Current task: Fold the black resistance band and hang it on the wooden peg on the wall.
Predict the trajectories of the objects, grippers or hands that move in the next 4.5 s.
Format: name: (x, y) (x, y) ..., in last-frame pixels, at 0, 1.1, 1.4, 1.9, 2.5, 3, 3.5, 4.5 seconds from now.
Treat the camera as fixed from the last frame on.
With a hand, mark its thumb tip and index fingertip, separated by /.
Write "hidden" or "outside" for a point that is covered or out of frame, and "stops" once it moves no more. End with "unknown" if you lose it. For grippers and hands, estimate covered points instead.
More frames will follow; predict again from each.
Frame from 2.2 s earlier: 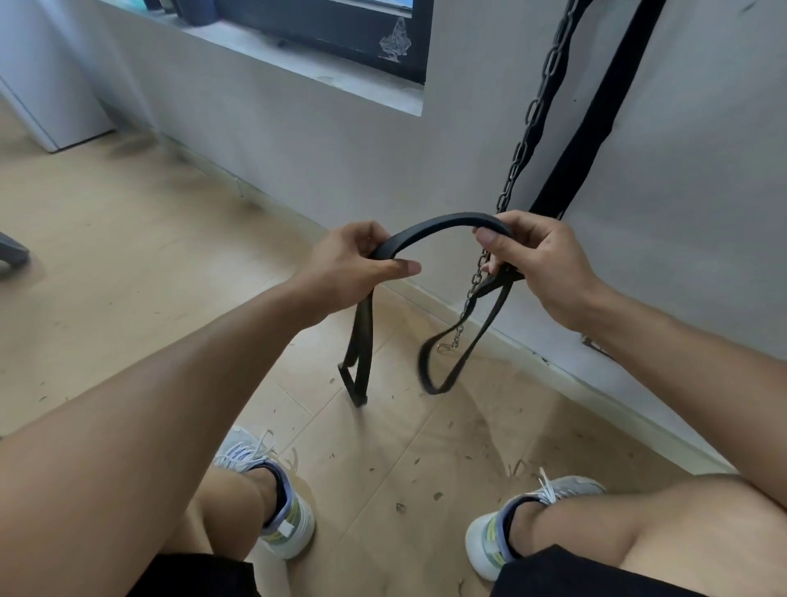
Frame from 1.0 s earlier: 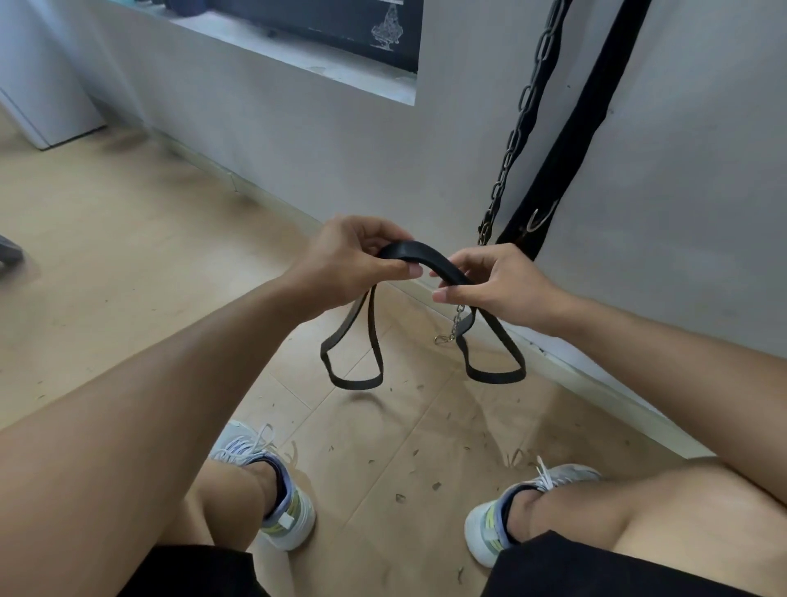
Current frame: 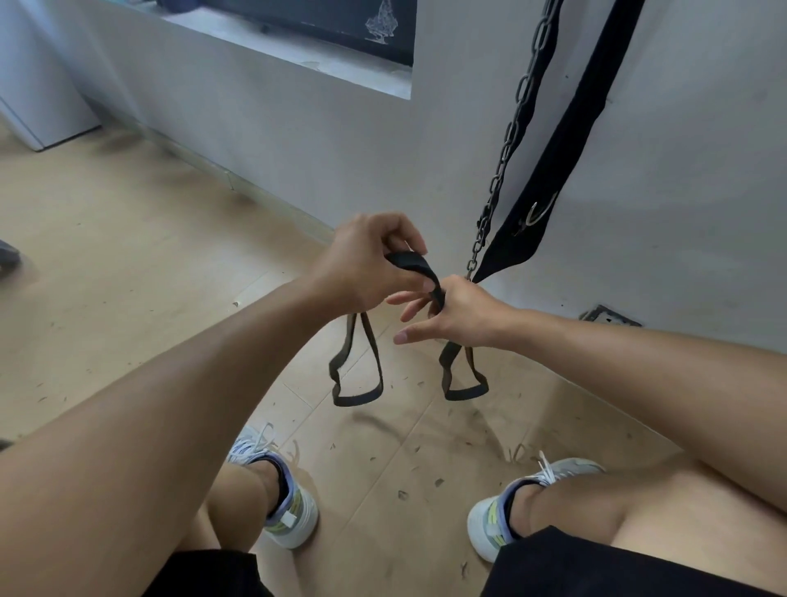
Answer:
black resistance band: (416, 262) (425, 263) (427, 256) (429, 245) (438, 240) (425, 290) (428, 265) (437, 265)
left hand: (429, 285)/(421, 254) (430, 277)/(424, 239) (436, 272)/(429, 233) (442, 262)/(429, 225) (456, 253)/(437, 218) (420, 218)/(396, 190) (332, 176)/(308, 179) (439, 277)/(431, 233)
right hand: (394, 339)/(389, 306) (415, 316)/(412, 296) (400, 326)/(402, 303) (398, 321)/(401, 302) (387, 324)/(383, 298) (411, 318)/(413, 303) (418, 292)/(424, 283) (433, 328)/(430, 312)

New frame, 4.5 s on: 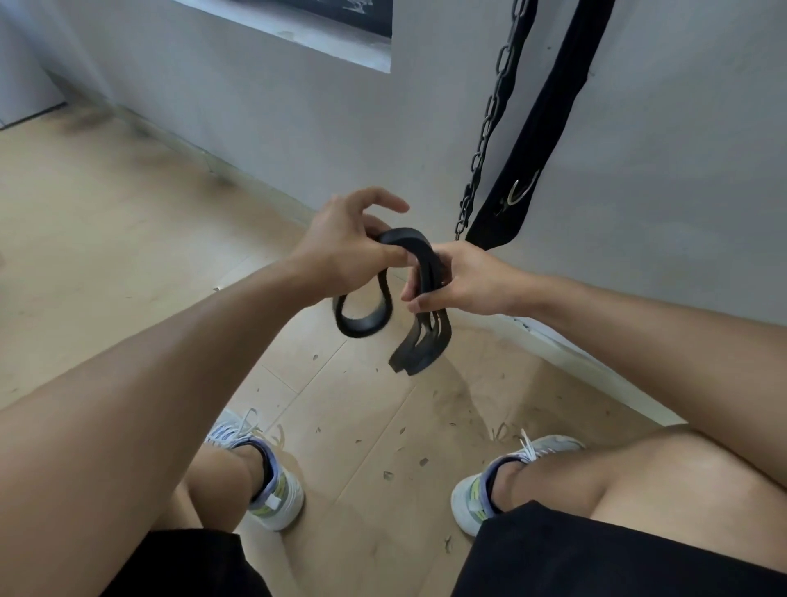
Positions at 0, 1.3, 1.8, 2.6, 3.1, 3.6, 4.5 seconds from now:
black resistance band: (416, 244) (414, 211) (435, 243) (409, 282) (415, 262) (412, 255) (506, 179)
left hand: (417, 256)/(408, 211) (431, 278)/(419, 262) (452, 275)/(442, 265) (402, 302)/(413, 290) (403, 291)/(404, 277) (395, 287)/(396, 283) (508, 199)/(510, 167)
right hand: (412, 309)/(410, 293) (408, 240)/(413, 227) (416, 218)/(418, 221) (409, 252)/(446, 267) (408, 283)/(417, 278) (405, 273)/(413, 262) (508, 218)/(512, 192)

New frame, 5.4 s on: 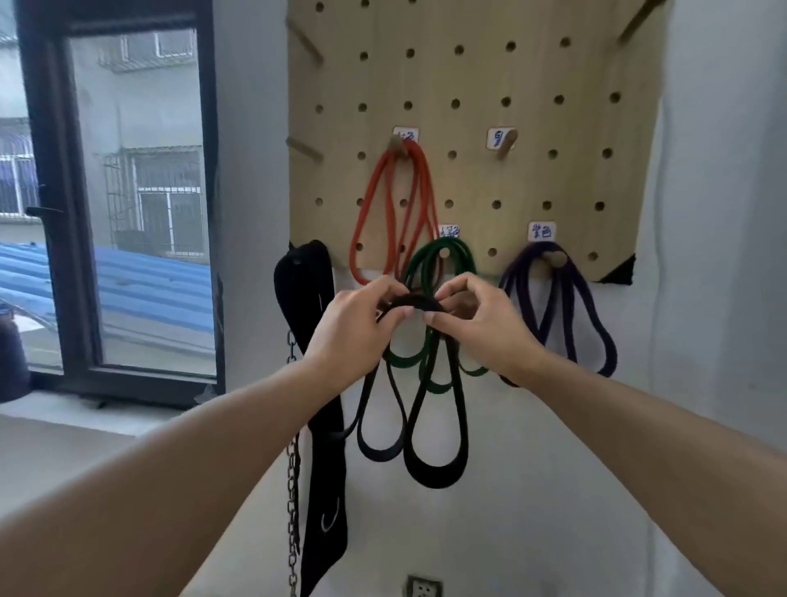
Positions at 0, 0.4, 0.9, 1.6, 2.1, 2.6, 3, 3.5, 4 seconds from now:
black resistance band: (416, 303) (482, 205) (509, 115) (501, 134) (502, 133) (500, 136) stops
left hand: (408, 306)/(413, 296) (478, 209)/(473, 205) (493, 127)/(494, 123) (495, 166)/(501, 154) (504, 139)/(480, 152) (486, 165)/(481, 152) (482, 174)/(483, 153) (489, 190)/(496, 177) (493, 178)/(487, 160)
right hand: (421, 312)/(434, 300) (490, 210)/(498, 199) (512, 121)/(519, 112) (511, 146)/(514, 135) (514, 146)/(512, 138) (511, 142)/(512, 136) (517, 141)/(515, 133) (514, 143)/(512, 136) (509, 148)/(513, 140)

